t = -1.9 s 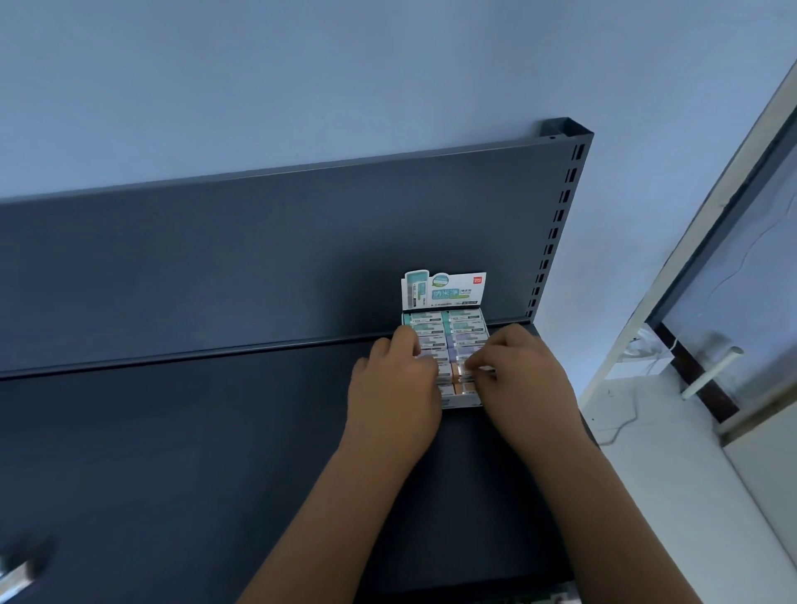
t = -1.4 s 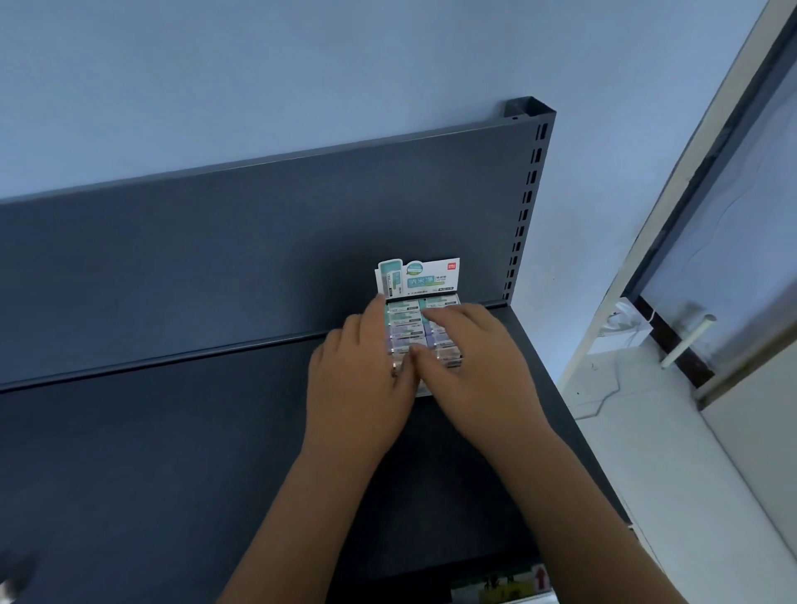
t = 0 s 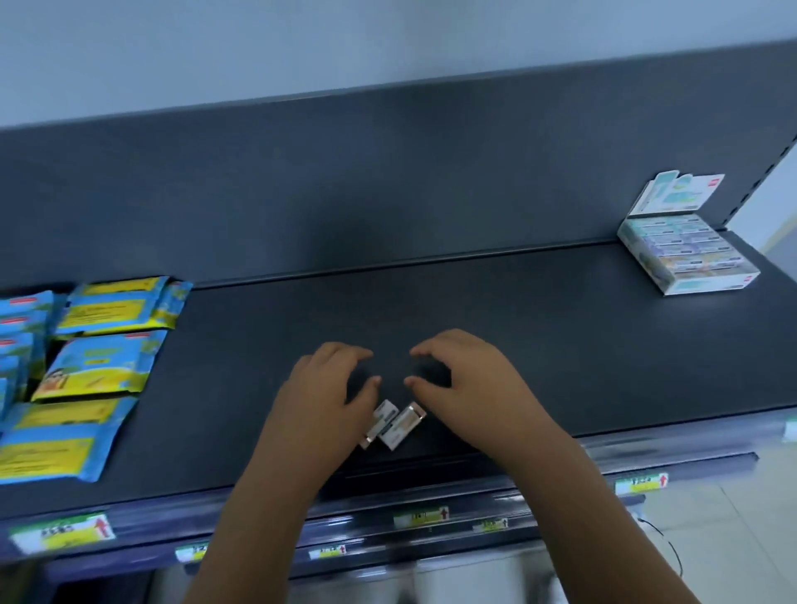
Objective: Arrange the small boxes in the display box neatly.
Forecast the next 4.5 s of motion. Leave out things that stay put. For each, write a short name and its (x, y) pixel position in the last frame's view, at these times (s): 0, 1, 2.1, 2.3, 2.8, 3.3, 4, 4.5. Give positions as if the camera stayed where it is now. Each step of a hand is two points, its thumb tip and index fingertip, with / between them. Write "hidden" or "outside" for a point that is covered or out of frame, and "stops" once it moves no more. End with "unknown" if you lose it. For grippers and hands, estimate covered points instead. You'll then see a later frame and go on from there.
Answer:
small orange and white box: (379, 422) (303, 403) (573, 296) (692, 263) (718, 258) (692, 269) (694, 270) (713, 273)
small orange and white box: (402, 425) (388, 406) (650, 290) (777, 248) outside (786, 250) (728, 267) (730, 273)
left hand: (374, 377)/(373, 354) (301, 412)/(305, 380) (577, 307)/(587, 283) (711, 272)/(720, 239) (725, 260)/(730, 243) (682, 278)/(697, 268) (698, 278)/(701, 271) (739, 270)/(712, 269)
right hand: (407, 377)/(410, 350) (389, 413)/(372, 392) (661, 303)/(653, 282) (789, 258)/(790, 237) outside outside/(793, 223) (758, 269)/(744, 265) (757, 271)/(745, 269)

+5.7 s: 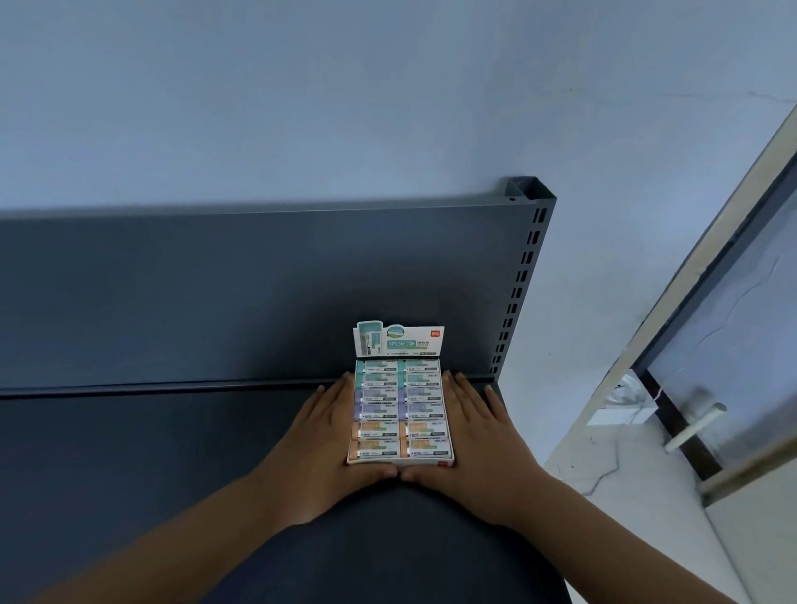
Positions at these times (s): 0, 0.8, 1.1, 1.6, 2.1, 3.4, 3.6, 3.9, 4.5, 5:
left hand: (401, 471)/(373, 368) (373, 379)/(393, 362) (379, 450)/(387, 393) (372, 463)/(362, 395) (375, 468)/(364, 397) (391, 462)/(364, 380) (394, 459)/(365, 378) (391, 461)/(367, 380) (387, 455)/(365, 380) (390, 462)/(379, 389)
right hand: (401, 464)/(433, 370) (414, 391)/(414, 360) (412, 451)/(417, 389) (419, 453)/(451, 387) (426, 458)/(450, 390) (420, 459)/(451, 394) (417, 456)/(450, 393) (432, 463)/(445, 398) (433, 461)/(448, 397) (438, 459)/(433, 400)

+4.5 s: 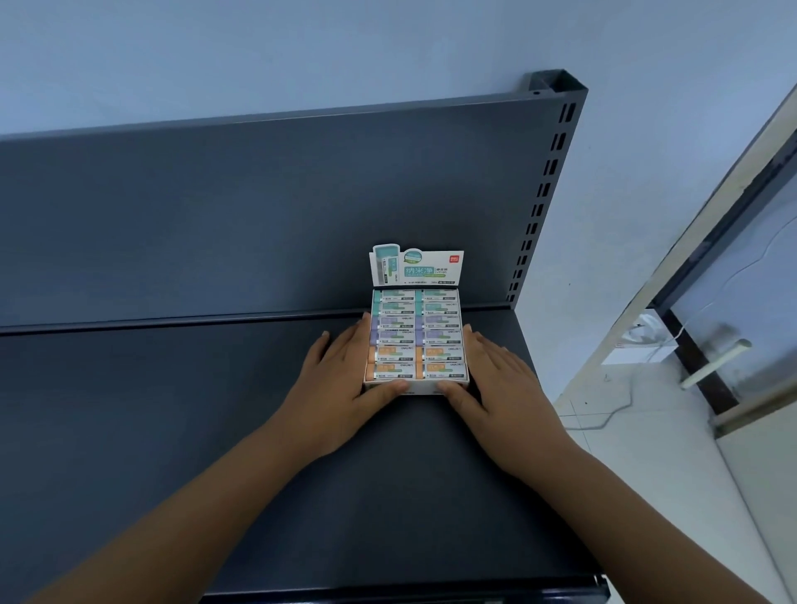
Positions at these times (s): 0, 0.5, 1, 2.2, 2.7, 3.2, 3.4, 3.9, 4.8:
left hand: (403, 376)/(380, 307) (406, 382)/(393, 314) (413, 388)/(387, 311) (415, 393)/(385, 306) (358, 297)/(386, 306) (377, 309)/(391, 297) (389, 327)/(403, 312) (397, 386)/(388, 321) (390, 381)/(377, 320)
right hand: (448, 379)/(463, 322) (453, 379)/(448, 324) (448, 387)/(449, 335) (411, 391)/(448, 309) (435, 333)/(437, 312) (422, 341)/(434, 293) (423, 345)/(436, 297) (431, 388)/(454, 327) (432, 376)/(455, 319)

